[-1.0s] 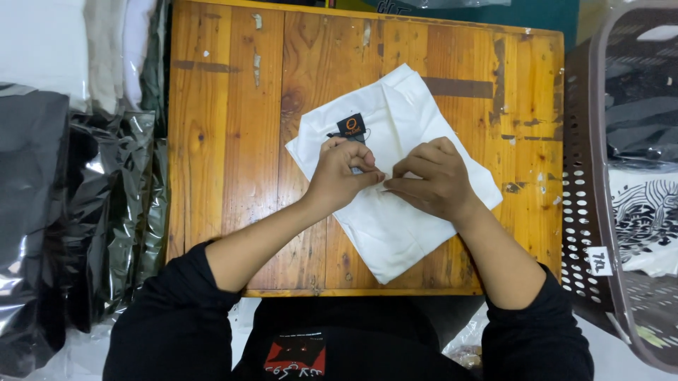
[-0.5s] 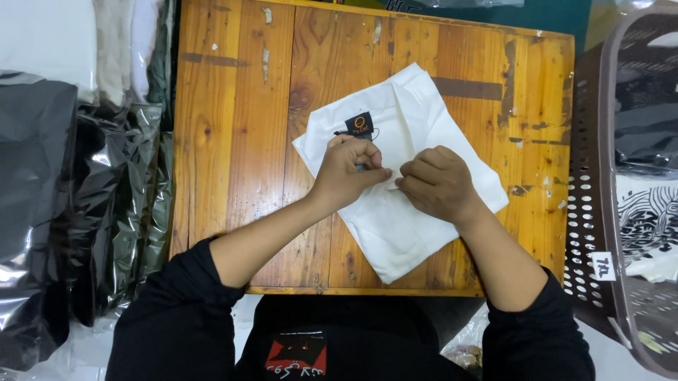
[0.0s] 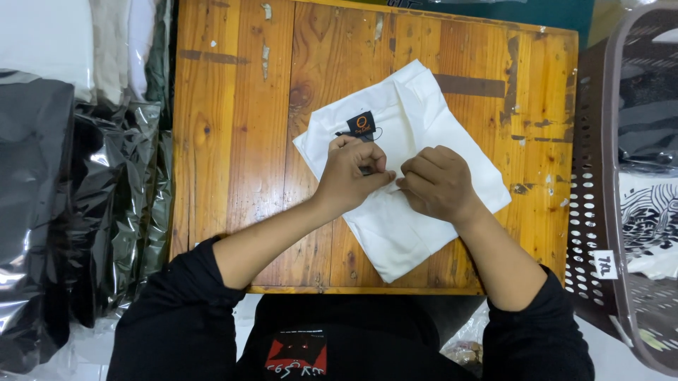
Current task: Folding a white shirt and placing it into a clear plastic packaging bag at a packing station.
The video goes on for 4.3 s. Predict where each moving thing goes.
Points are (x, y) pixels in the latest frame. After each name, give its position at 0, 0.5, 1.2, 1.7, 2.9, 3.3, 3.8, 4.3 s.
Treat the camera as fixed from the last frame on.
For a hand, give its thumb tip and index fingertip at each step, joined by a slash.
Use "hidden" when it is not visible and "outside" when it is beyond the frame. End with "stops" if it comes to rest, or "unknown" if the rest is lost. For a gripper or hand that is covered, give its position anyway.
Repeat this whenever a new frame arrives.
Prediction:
left hand: (389, 173)/(383, 174) (392, 188)/(393, 160) (385, 182)/(382, 168) (396, 179)/(389, 171) (388, 169)/(388, 170) (384, 169)/(388, 160) (373, 166)/(358, 103) (323, 120)/(315, 109)
right hand: (398, 170)/(412, 186) (393, 168)/(404, 173) (395, 171)/(397, 173) (400, 164)/(403, 168) (392, 173)/(402, 168) (397, 171)/(403, 169) (406, 153)/(401, 119) (400, 248)/(413, 200)

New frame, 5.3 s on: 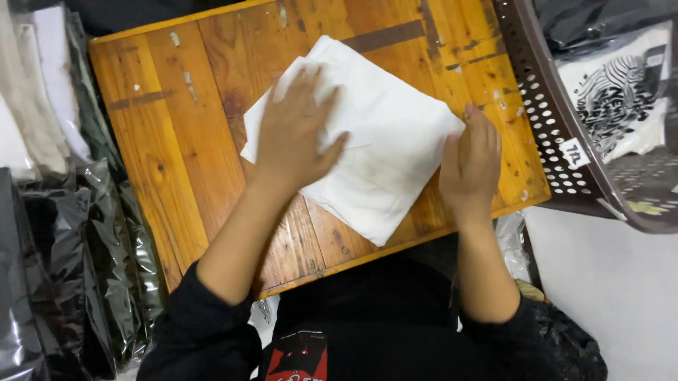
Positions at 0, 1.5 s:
left hand: (345, 131)/(336, 88) (326, 117)/(297, 74)
right hand: (451, 139)/(464, 109) (349, 183)/(361, 129)

